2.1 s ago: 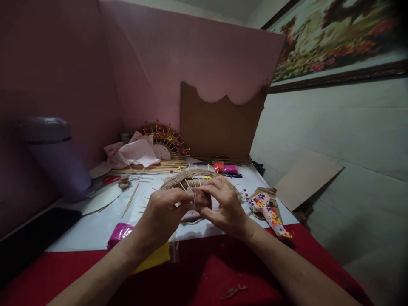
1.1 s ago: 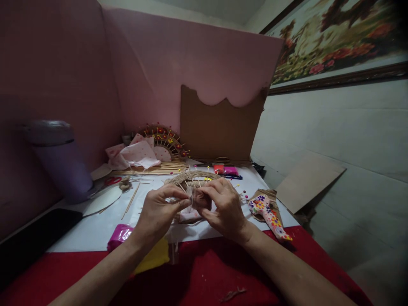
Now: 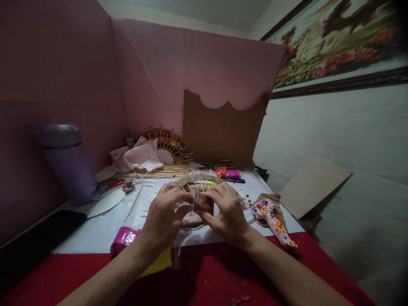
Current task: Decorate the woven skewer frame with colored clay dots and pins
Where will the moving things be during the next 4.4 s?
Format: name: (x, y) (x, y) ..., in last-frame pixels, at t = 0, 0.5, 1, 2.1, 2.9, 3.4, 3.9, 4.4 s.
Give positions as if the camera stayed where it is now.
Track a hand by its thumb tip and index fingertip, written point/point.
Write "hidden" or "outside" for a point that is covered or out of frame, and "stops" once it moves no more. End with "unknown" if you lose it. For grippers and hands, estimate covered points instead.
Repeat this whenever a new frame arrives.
left hand: (190, 203)/(195, 203) (190, 195)/(189, 202) (188, 189)/(185, 197) (192, 199)/(191, 196) (192, 198)/(188, 198) (197, 201)/(190, 203) (198, 201)/(189, 207) (187, 192)/(186, 192)

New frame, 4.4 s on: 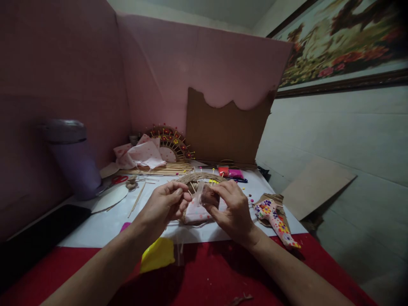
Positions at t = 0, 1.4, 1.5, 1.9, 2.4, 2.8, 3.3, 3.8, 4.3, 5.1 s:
small bag of brown clay: (208, 196) (210, 196) (210, 196) (209, 197) (209, 197) (208, 198) (203, 206) (202, 210) stops
left hand: (191, 189)/(189, 190) (163, 156)/(162, 166) (164, 151)/(163, 156) (163, 155)/(161, 164) (163, 166)/(165, 170) (165, 174)/(162, 175) (167, 177)/(165, 177) (167, 179)/(166, 178) stops
right hand: (207, 201)/(208, 194) (208, 200)/(210, 193) (208, 200)/(209, 193) (207, 200)/(209, 194) (207, 201)/(208, 195) (206, 203)/(208, 198) (198, 212)/(206, 213) (197, 215)/(208, 218) stops

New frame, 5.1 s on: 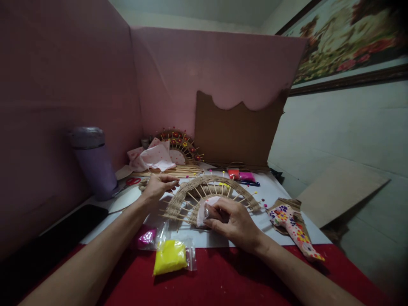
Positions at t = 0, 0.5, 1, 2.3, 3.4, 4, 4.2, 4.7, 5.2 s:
small bag of brown clay: (214, 213) (213, 213) (213, 212) (214, 212) (216, 204) (230, 192) (229, 192) (229, 192) (230, 196)
woven fan-shaped skewer frame: (210, 195) (210, 195) (210, 195) (210, 195) (203, 192) (206, 186) (205, 186) (209, 190) (209, 192)
left hand: (180, 183)/(180, 180) (172, 186)/(177, 182) (171, 187)/(178, 183) (185, 198)/(179, 196) (174, 172)/(169, 173) (215, 202)/(220, 203) (214, 202)/(216, 199) (202, 193)/(202, 198) (200, 189)/(202, 188)
right hand: (207, 220)/(222, 222) (208, 221)/(223, 222) (208, 220)/(222, 221) (208, 218)/(220, 220) (212, 210)/(217, 208) (240, 178)/(232, 194) (237, 180)/(229, 196) (233, 186)/(226, 190) (226, 194)/(225, 188)

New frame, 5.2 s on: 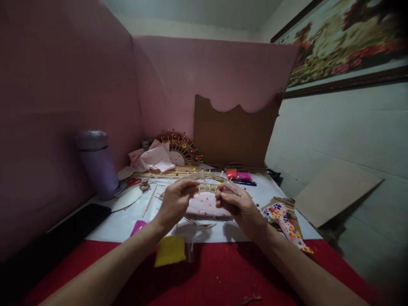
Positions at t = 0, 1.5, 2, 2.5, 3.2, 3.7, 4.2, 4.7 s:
small bag of brown clay: (226, 194) (213, 204) (209, 215) (207, 221) (208, 211) (206, 213) (205, 215) (208, 224)
left hand: (198, 189)/(199, 188) (204, 202)/(200, 211) (203, 199)/(200, 207) (206, 204)/(205, 212) (205, 198)/(203, 205) (207, 200)/(204, 206) (205, 198)/(201, 205) (189, 183)/(191, 183)
right hand: (222, 193)/(221, 187) (207, 208)/(207, 190) (213, 198)/(216, 204) (210, 204)/(211, 210) (204, 220)/(207, 216) (203, 223)/(207, 220) (206, 217)/(207, 213) (206, 214)/(204, 227)

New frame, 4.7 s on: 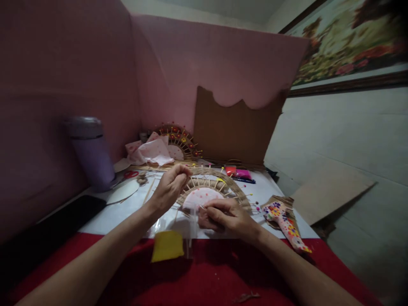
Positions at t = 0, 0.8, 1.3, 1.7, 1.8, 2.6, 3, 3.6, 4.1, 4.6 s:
small bag of brown clay: (207, 220) (213, 223) (217, 225) stops
small bag of yellow clay: (169, 246) (169, 241) (195, 197) (193, 194) (193, 194) (194, 199) (194, 201) (193, 204) (193, 210) (193, 203)
right hand: (205, 211)/(202, 223) (186, 245)/(175, 230) (200, 208)/(200, 188) (211, 188)/(209, 197) (211, 188)/(208, 196) (208, 194)/(211, 194) (204, 200)/(202, 196) (205, 198)/(205, 195) (204, 200)/(205, 203) (205, 196)/(206, 197)

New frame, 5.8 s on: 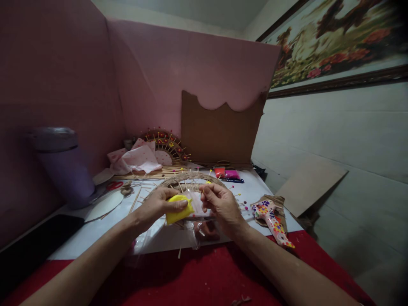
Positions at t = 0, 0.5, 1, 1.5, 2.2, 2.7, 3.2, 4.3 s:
small bag of yellow clay: (180, 209) (180, 210) (180, 213) (180, 209) (180, 207) (179, 204) (177, 244) (179, 260)
small yellow clay dot: hidden hidden hidden (208, 184) hidden hidden (205, 189) (163, 179)
left hand: (189, 205)/(187, 209) (189, 206)/(186, 210) (191, 209)/(188, 214) (190, 205)/(188, 210) (188, 202)/(185, 206) (186, 196)/(183, 201) (196, 234)/(189, 237) (167, 174)/(161, 183)
right hand: (204, 187)/(201, 190) (195, 201)/(194, 199) (191, 205)/(194, 208) (204, 186)/(204, 196) (200, 192)/(192, 198) (201, 193)/(195, 193) (206, 185)/(201, 188) (194, 202)/(192, 204)

